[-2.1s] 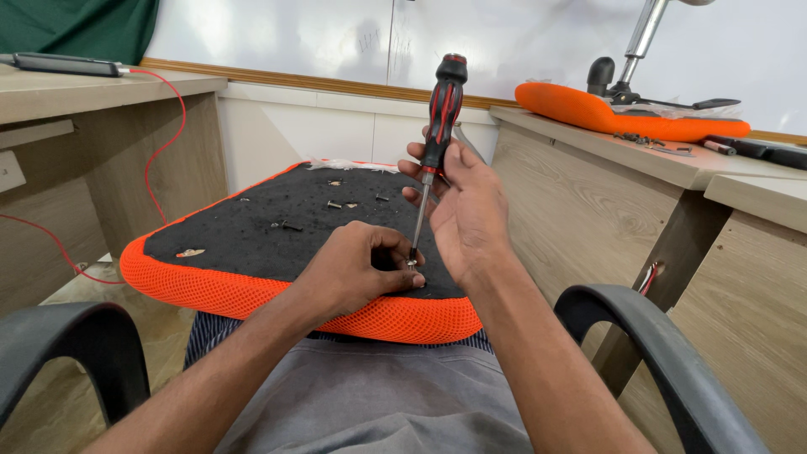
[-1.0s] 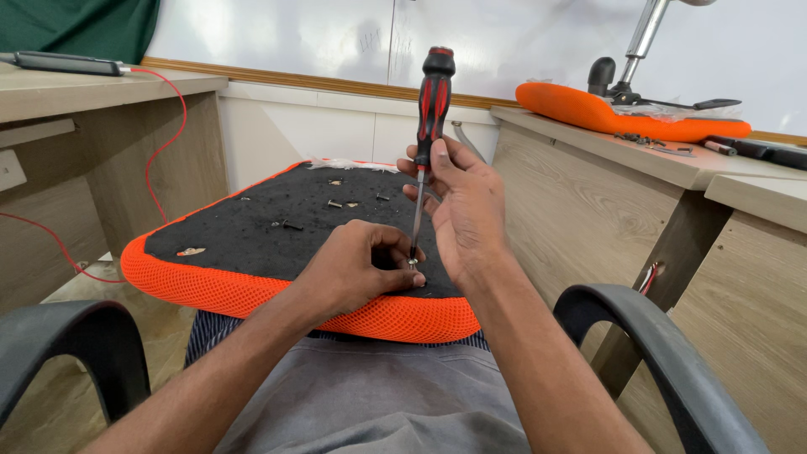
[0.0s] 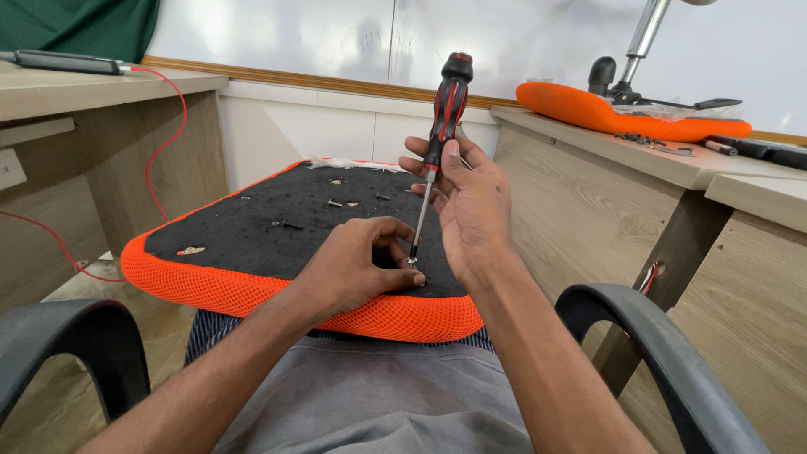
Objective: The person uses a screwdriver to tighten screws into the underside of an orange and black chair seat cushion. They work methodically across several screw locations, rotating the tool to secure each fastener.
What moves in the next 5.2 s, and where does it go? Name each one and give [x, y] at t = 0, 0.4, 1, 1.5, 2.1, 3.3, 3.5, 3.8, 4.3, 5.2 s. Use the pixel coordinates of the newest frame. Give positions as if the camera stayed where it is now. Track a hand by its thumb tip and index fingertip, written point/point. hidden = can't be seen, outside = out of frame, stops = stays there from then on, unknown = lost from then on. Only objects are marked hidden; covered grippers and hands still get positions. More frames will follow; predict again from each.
red and black screwdriver: [435, 154] [428, 152] [437, 153] [441, 155] [423, 151] [432, 153] [436, 155] [432, 163] [475, 172] [417, 199]
silver screw: [412, 265] [413, 265] [414, 264] [413, 264] [413, 264] [408, 263] [406, 263] [397, 263] [412, 262] [370, 242]
left hand: [419, 281]/[412, 243] [419, 282]/[413, 248] [420, 281]/[414, 244] [419, 282]/[413, 247] [419, 282]/[415, 250] [419, 282]/[415, 250] [418, 282]/[414, 249] [418, 279]/[414, 250] [417, 279]/[413, 255] [367, 244]/[367, 234]
right hand: [448, 141]/[432, 131] [435, 144]/[433, 139] [435, 147]/[434, 135] [440, 142]/[434, 135] [426, 143]/[418, 139] [438, 144]/[426, 133] [438, 146]/[428, 132] [440, 152]/[429, 136] [489, 160]/[476, 151] [387, 189]/[389, 199]

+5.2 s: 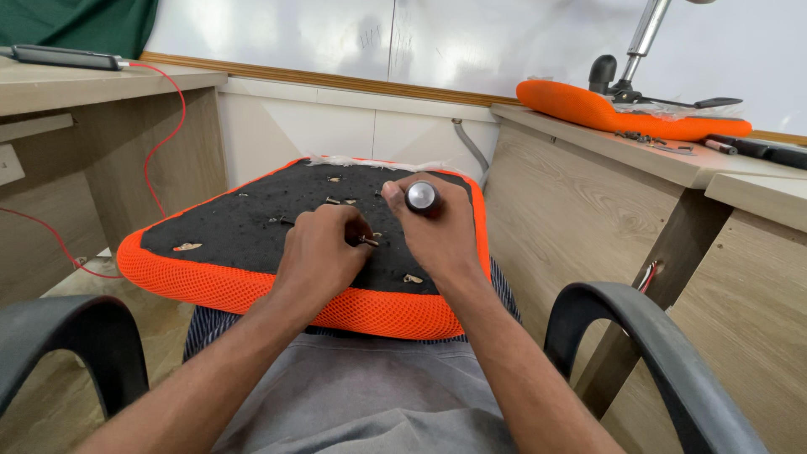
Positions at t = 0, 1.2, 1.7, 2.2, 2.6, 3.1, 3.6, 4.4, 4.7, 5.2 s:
red and black screwdriver: [417, 198] [432, 202] [452, 224] [494, 203] [511, 208] [476, 146] [336, 179] [297, 159] [288, 155] [277, 153]
orange seat cushion with black underside: [322, 238] [322, 238] [329, 239] [349, 229] [362, 237] [362, 232] [381, 233] stops
silver screw: [369, 241] [432, 230] stops
left hand: [367, 243]/[367, 233] [208, 216]/[216, 209] [183, 232]/[164, 241] [199, 224]/[176, 237] [204, 272]/[183, 306] [232, 244]/[218, 242] [251, 260]/[291, 244] [278, 234]/[286, 237] [270, 234]/[285, 233] [269, 232]/[278, 245]
right hand: [387, 188]/[389, 198] [408, 204]/[408, 207] [423, 224]/[434, 224] [462, 209]/[462, 207] [485, 212]/[485, 210] [451, 127]/[458, 146] [298, 138]/[314, 182] [256, 141]/[300, 146] [260, 155]/[288, 147] [248, 152]/[271, 170]

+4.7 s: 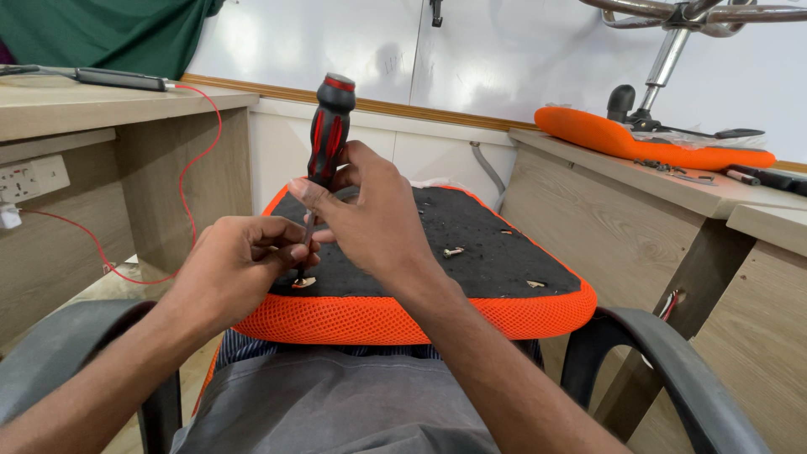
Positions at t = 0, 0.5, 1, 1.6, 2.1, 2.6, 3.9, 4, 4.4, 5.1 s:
red and black screwdriver: [319, 179] [308, 176] [299, 178] [307, 182] [309, 180] [309, 179] [317, 182] [322, 182] [313, 178] [312, 180]
left hand: [297, 252]/[310, 252] [296, 250]/[304, 263] [301, 257]/[301, 267] [303, 264]/[301, 264] [308, 264]/[301, 262] [305, 256]/[309, 255] [309, 253]/[315, 255] [311, 252]/[316, 255] [304, 253]/[315, 253] [313, 256]/[304, 254]
right hand: [294, 179]/[319, 172] [282, 175]/[301, 192] [297, 178]/[274, 194] [292, 184]/[293, 184] [297, 187]/[292, 175] [306, 192]/[296, 181] [309, 183]/[302, 168] [315, 182]/[306, 162] [307, 178]/[301, 174] [309, 188]/[322, 160]

